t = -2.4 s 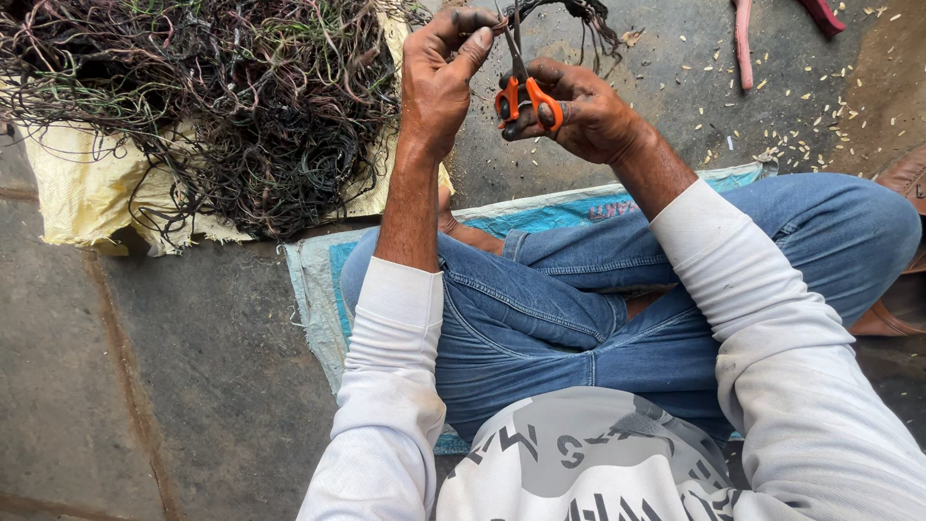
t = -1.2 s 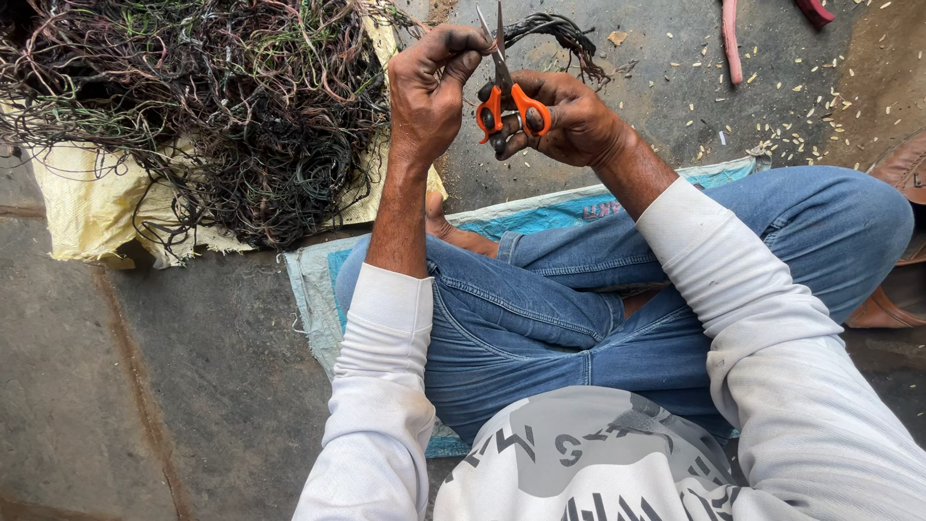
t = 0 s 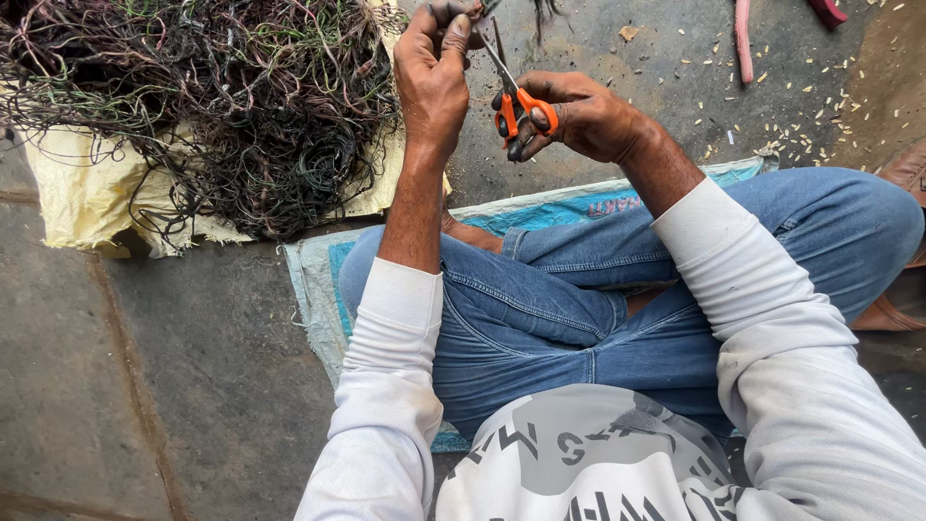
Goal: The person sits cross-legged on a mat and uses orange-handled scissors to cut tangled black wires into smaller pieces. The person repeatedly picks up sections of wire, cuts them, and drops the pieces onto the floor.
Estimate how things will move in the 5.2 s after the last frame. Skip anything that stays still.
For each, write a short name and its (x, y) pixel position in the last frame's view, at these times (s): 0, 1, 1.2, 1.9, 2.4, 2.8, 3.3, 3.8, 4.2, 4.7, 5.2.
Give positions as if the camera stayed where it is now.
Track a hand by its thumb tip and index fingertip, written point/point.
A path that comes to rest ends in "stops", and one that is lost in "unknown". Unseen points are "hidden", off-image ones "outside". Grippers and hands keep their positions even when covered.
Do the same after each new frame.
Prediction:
orange-handled scissors: (518, 95) (527, 79) (529, 79) (529, 78) (532, 73) (527, 75) (532, 69) (648, 9) (654, 30) (701, 9) outside
small bundle of black wires: (514, 6) (551, 10) (549, 12) (541, 23) (545, 19) (544, 20) (545, 18) (545, 79) (545, 79) (545, 48) (562, 28)
left hand: (462, 21)/(475, 16) (468, 26)/(469, 5) (473, 26)/(486, 12) (496, 40)/(505, 46) (503, 38)/(508, 40) (498, 36)/(506, 41) (499, 36)/(508, 39) (421, 13)/(423, 14) (443, 36)/(420, 15) (584, 103)/(547, 76) (553, 75)/(548, 51)
right hand: (540, 117)/(504, 103) (549, 106)/(509, 72) (557, 107)/(511, 72) (549, 107)/(521, 66) (560, 95)/(514, 62) (548, 101)/(510, 65) (539, 100)/(516, 71) outside (663, 44)/(687, 24) (722, 7)/outside (648, 28)/outside

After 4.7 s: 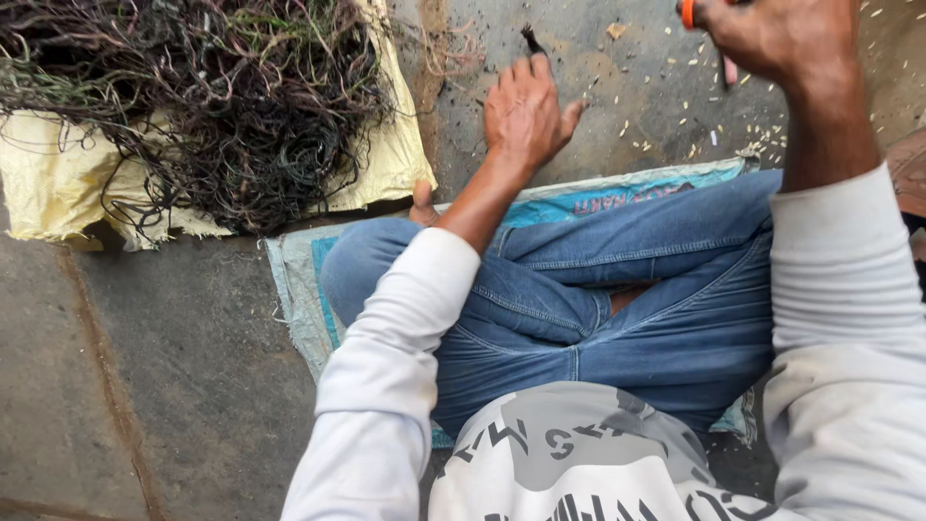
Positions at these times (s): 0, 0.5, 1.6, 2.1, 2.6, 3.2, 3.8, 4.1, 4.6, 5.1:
orange-handled scissors: (689, 12) outside (682, 58) stops
small bundle of black wires: (534, 46) (551, 27) (518, 40) (528, 41) (544, 39) (530, 44) (547, 58) stops
left hand: (572, 103)/(535, 75) (542, 75)/(537, 49) (537, 49)/(554, 37) (537, 56)/(536, 75) (534, 62)/(541, 62) (526, 51)/(531, 54) (544, 53)/(545, 60) (551, 53)/(542, 49) (560, 67)/(545, 64) (560, 91)/(559, 55)
right hand: (709, 10)/outside (637, 29)/outside (554, 80)/(555, 60) (560, 86)/(562, 80) (583, 52)/(575, 57) (562, 75)/(559, 53) (570, 55)/(589, 49) (581, 49)/(595, 41) (583, 46)/(596, 31) (605, 31)/(585, 14)

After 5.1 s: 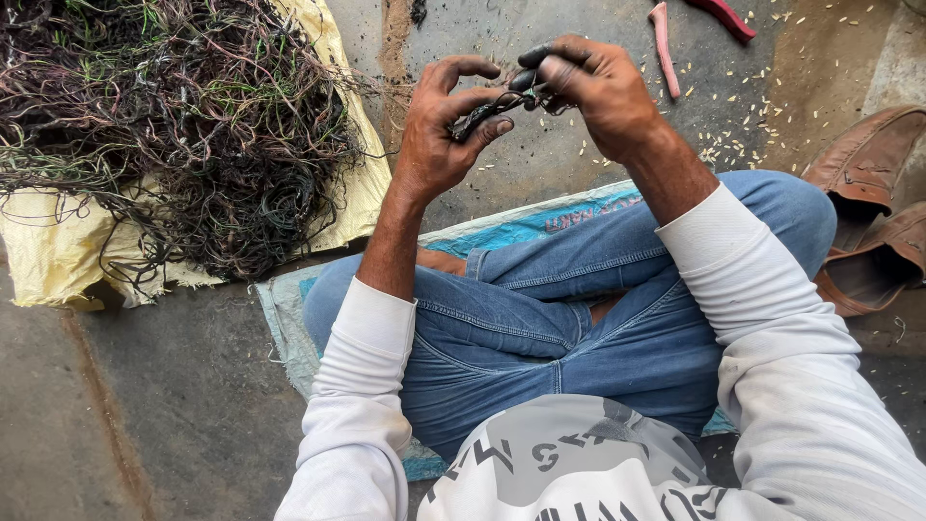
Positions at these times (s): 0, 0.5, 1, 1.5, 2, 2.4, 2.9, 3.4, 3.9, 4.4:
orange-handled scissors: (615, 91) (615, 91) (615, 91) (604, 81) (596, 76) (572, 40) (510, 129) (513, 142) stops
small bundle of black wires: (496, 106) (504, 91) (477, 90) (470, 88) (461, 88) (447, 83) (440, 83) (463, 104) (467, 106) (473, 109)
left hand: (511, 128)/(506, 97) (524, 117)/(494, 77) (486, 91)/(471, 92) (459, 91)/(462, 90) (447, 94)/(452, 97) (436, 89)/(439, 91) (430, 83)/(429, 77) (458, 102)/(454, 91) (464, 109)/(451, 96) (474, 112)/(458, 87)
right hand: (543, 73)/(525, 60) (530, 81)/(524, 65) (608, 43)/(600, 18) (615, 102)/(635, 72) (600, 87)/(615, 73) (583, 67)/(578, 20) (532, 152)/(513, 128) (550, 166)/(523, 131) stops

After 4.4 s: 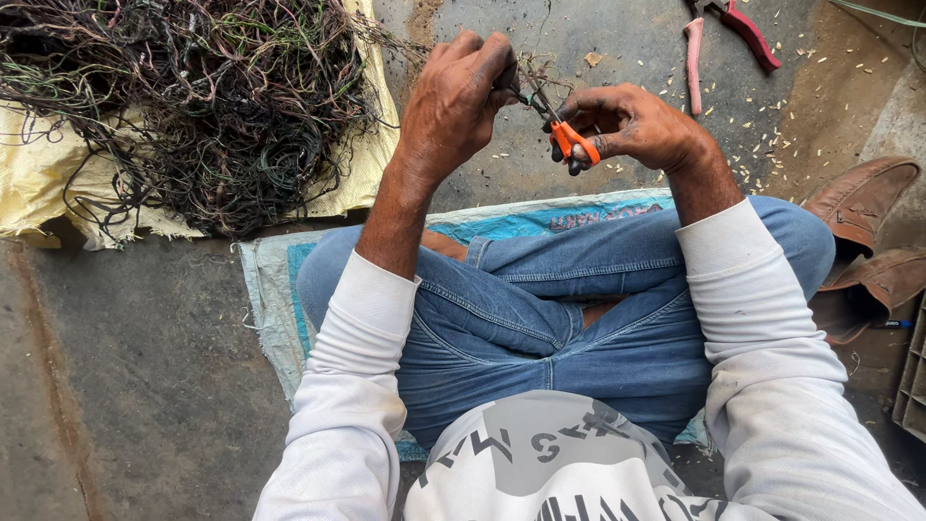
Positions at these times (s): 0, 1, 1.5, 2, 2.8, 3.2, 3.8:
orange-handled scissors: (561, 130) (566, 124) (543, 117) (548, 138) (559, 82) (567, 80) (621, 42)
small bundle of black wires: (517, 87) (471, 50) (506, 64) (497, 53) (513, 92) (513, 118) (521, 110)
left hand: (515, 91)/(507, 61) (470, 47)/(464, 22) (502, 57)/(503, 35) (479, 56)/(484, 44) (518, 91)/(514, 85) (516, 76)/(519, 82) (534, 88)/(534, 74)
right hand: (580, 162)/(560, 122) (589, 155)/(551, 131) (553, 149)/(533, 120) (556, 170)/(541, 127) (545, 109)/(548, 79) (562, 118)/(551, 77) (623, 73)/(595, 37)

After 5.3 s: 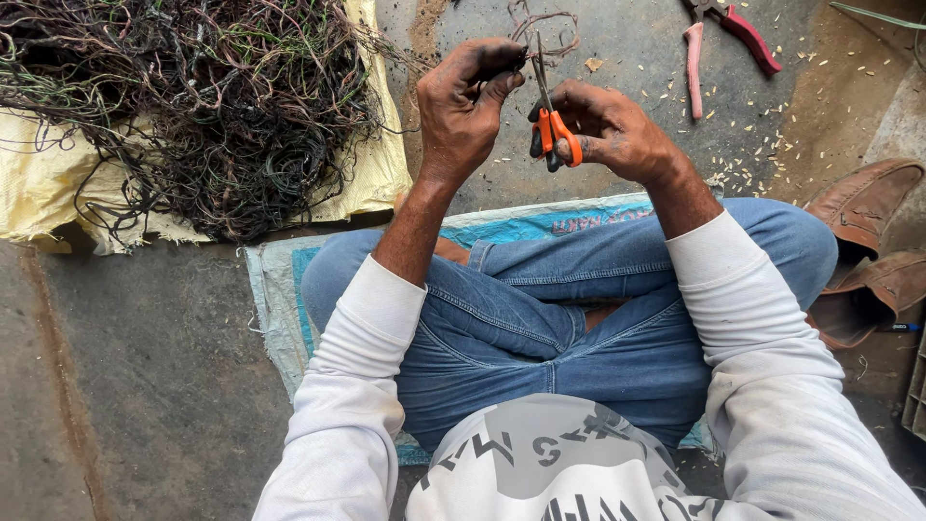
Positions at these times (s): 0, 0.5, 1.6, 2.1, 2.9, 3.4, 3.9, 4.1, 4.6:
orange-handled scissors: (550, 116) (555, 114) (553, 124) (554, 116) (535, 123) (609, 85) (601, 61) stops
small bundle of black wires: (518, 55) (511, 67) (511, 71) (508, 55) (510, 63) (498, 71) (518, 82) stops
left hand: (517, 72)/(517, 51) (520, 73)/(512, 68) (520, 85)/(500, 72) (502, 63)/(485, 47) (507, 75)/(508, 39) (496, 67)/(498, 44) (517, 89)/(531, 61) (521, 86)/(535, 68) (521, 94)/(538, 76)
right hand: (559, 151)/(542, 114) (569, 148)/(543, 117) (563, 148)/(547, 130) (571, 149)/(538, 128) (553, 152)/(520, 134) (589, 145)/(582, 65) (628, 85)/(579, 52) (638, 89)/(586, 53) (639, 87)/(587, 56)

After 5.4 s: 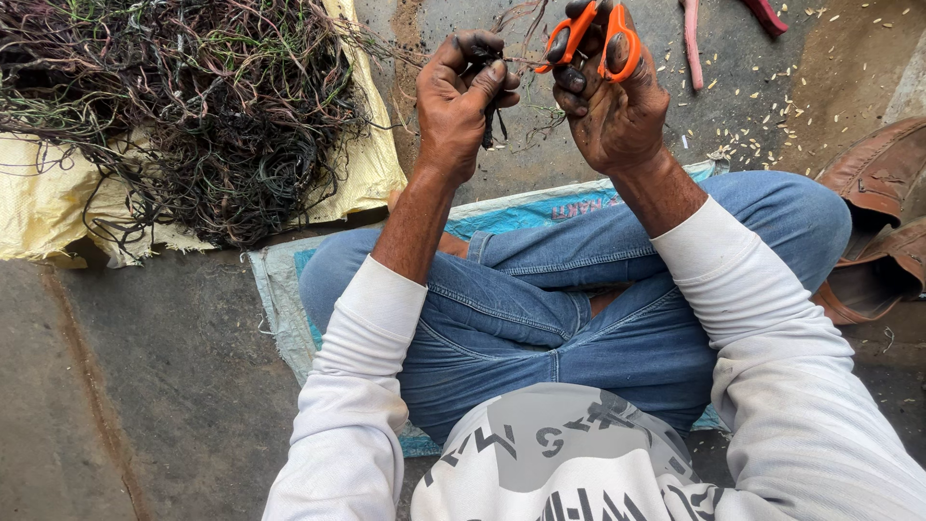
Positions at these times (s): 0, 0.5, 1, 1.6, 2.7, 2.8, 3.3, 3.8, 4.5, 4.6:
orange-handled scissors: (598, 25) (603, 22) (610, 23) (609, 21) (597, 25) (605, 22) (600, 26) (521, 115) (520, 103) (526, 105)
small bundle of black wires: (489, 72) (495, 88) (504, 70) (500, 79) (490, 66) (492, 65) (477, 73) (462, 64) (478, 84) (477, 83)
left hand: (500, 64)/(499, 48) (508, 72)/(506, 59) (520, 81)/(517, 64) (507, 82)/(514, 59) (509, 70)/(498, 58) (512, 72)/(503, 57) (479, 60)/(482, 38) (464, 45)/(459, 25) (477, 62)/(474, 35) (477, 64)/(475, 36)
right hand: (632, 50)/(583, 14) (636, 34)/(580, 21) (647, 36)/(597, 28) (649, 25)/(599, 24) (616, 52)/(586, 10) (630, 40)/(601, 2) (583, 71)/(588, 4) (521, 153)/(516, 99) (520, 147)/(519, 85) (525, 135)/(527, 72)

